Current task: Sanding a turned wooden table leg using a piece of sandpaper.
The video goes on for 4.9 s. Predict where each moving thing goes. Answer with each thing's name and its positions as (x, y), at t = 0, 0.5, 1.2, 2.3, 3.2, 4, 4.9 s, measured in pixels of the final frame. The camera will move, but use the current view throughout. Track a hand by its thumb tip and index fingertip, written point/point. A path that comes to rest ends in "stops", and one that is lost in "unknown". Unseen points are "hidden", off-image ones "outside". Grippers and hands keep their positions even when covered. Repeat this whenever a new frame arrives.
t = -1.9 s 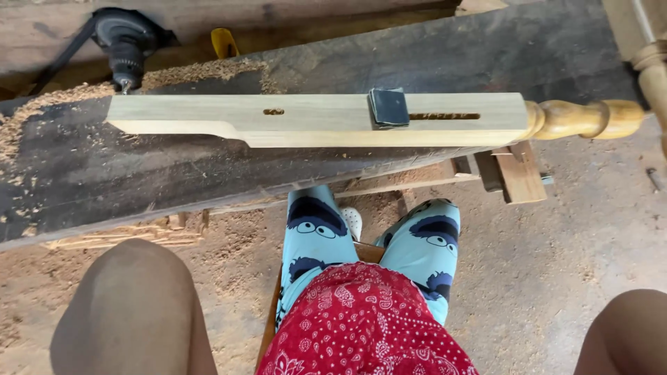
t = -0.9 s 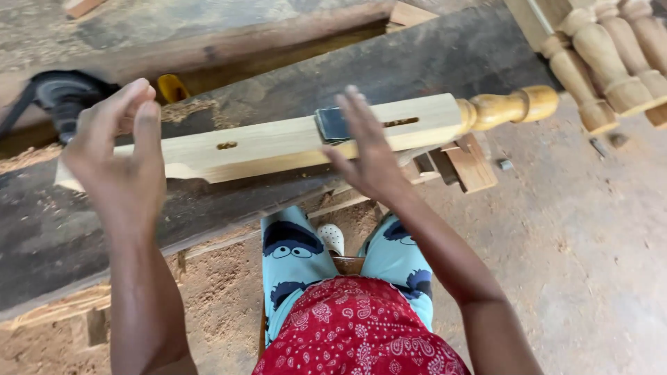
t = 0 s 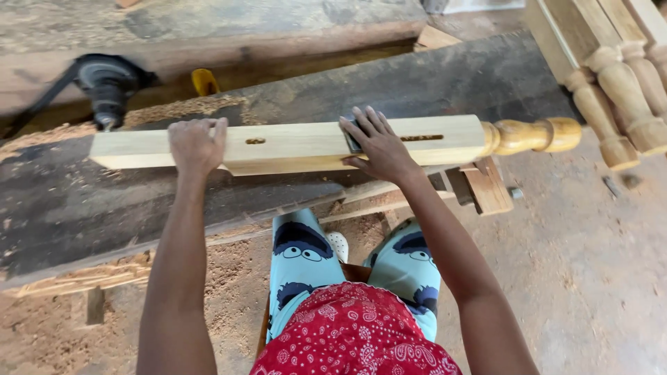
long turned wooden table leg: (329, 145) (337, 139) (332, 144) (330, 143) (328, 135) (328, 133) (327, 129)
folded dark sandpaper: (356, 133) (296, 143) (336, 144) (319, 145) (329, 137) (310, 123) (279, 136)
right hand: (341, 164)/(339, 121) (283, 156)/(283, 130) (320, 155)/(321, 127) (310, 156)/(307, 134) (319, 144)/(313, 123) (296, 123)/(298, 103) (271, 143)/(270, 124)

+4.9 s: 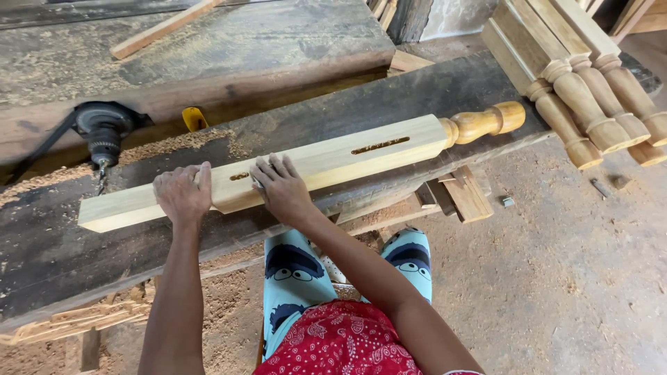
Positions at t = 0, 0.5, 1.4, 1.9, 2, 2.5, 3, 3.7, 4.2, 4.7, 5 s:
long turned wooden table leg: (313, 166) (313, 167) (314, 171) (321, 179) stops
folded dark sandpaper: (267, 176) (415, 139) (384, 157) (441, 149) stops
left hand: (206, 165)/(196, 171) (204, 169)/(197, 178) (207, 173)/(200, 175) (306, 206)/(276, 157) (305, 207)/(276, 158) (288, 204)/(258, 166) (252, 216)/(227, 187) (244, 213)/(225, 186) (111, 236)/(86, 223) (195, 214)/(170, 207) (238, 209)/(212, 202)
right hand: (259, 183)/(258, 165) (397, 141)/(402, 126) (374, 158)/(375, 138) (431, 145)/(433, 132) stops

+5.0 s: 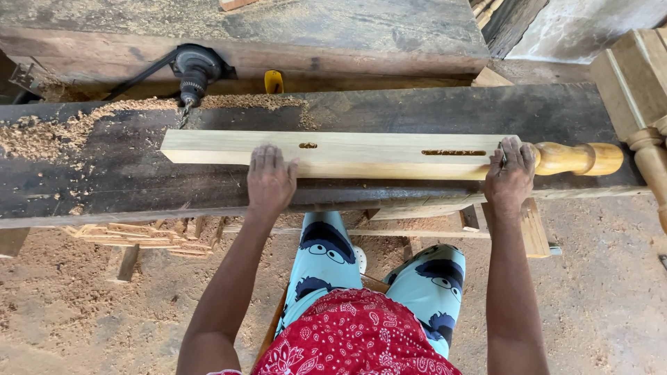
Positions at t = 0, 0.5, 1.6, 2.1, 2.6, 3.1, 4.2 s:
folded dark sandpaper: (505, 156) (505, 155) (505, 152) (503, 152) (504, 137) (504, 129) (495, 122)
left hand: (295, 159)/(274, 148) (345, 175)/(326, 157) (418, 168)/(420, 129) (414, 180)/(417, 131) (418, 171)/(411, 135) (421, 187)/(420, 131) (336, 169)/(328, 140)
right hand: (499, 149)/(505, 140) (498, 148)/(505, 139) (498, 146)/(507, 138) (493, 149)/(505, 139) (496, 133)/(504, 122) (499, 121)/(507, 108) (488, 117)/(490, 112)

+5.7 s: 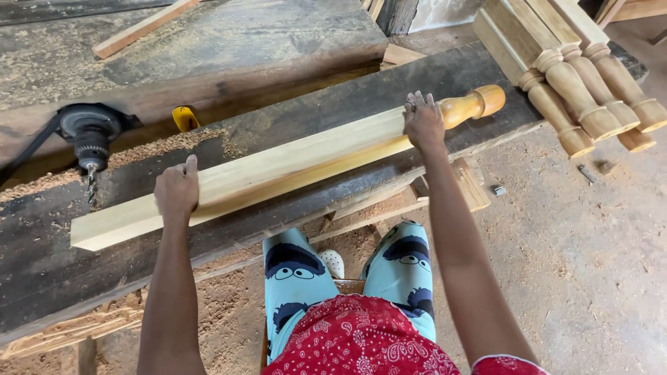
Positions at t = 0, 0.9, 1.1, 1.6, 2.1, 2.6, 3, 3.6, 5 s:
folded dark sandpaper: (416, 108) (409, 110) (344, 143) (414, 119) (321, 163) (414, 120) (338, 163) (413, 122) (327, 159)
right hand: (402, 108)/(409, 94) (394, 110)/(400, 96) (342, 146)/(341, 123) (398, 126)/(407, 105) (315, 165)/(314, 145) (404, 117)/(407, 106) (332, 161)/(329, 143) (401, 126)/(411, 105) (319, 163)/(314, 150)

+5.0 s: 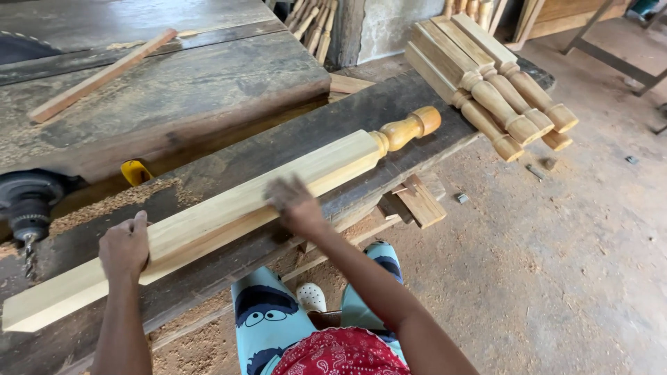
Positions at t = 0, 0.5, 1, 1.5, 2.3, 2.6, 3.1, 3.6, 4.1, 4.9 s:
folded dark sandpaper: (281, 195) (339, 167) (345, 165) (272, 198) (282, 175) (260, 185) (349, 137) (357, 127) (339, 135) (349, 130)
right hand: (274, 200)/(267, 188) (331, 160)/(326, 160) (342, 159)/(330, 163) (268, 192)/(265, 194) (278, 178)/(277, 180) (249, 189)/(250, 179) (338, 138)/(338, 139) (347, 126)/(349, 128) (332, 134)/(334, 137) (340, 131)/(343, 130)

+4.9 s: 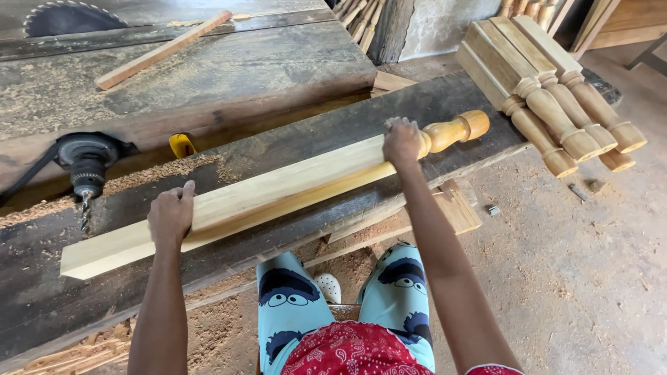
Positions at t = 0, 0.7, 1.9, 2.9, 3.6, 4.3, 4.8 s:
long turned wooden table leg: (294, 186) (292, 186) (291, 189) (288, 188) (288, 186) (309, 191) (309, 191)
folded dark sandpaper: (396, 129) (366, 155) (384, 158) (334, 158) (353, 152) (350, 152) (364, 159)
left hand: (189, 185)/(191, 199) (190, 183)/(193, 198) (189, 183)/(190, 198) (184, 179)/(189, 198) (175, 177)/(182, 193) (352, 164)/(331, 134) (362, 170)/(350, 161)
right hand: (387, 128)/(389, 128) (353, 156)/(354, 156) (381, 151)/(377, 148) (329, 160)/(329, 155) (345, 153)/(347, 143) (353, 141)/(349, 141) (359, 157)/(358, 159)

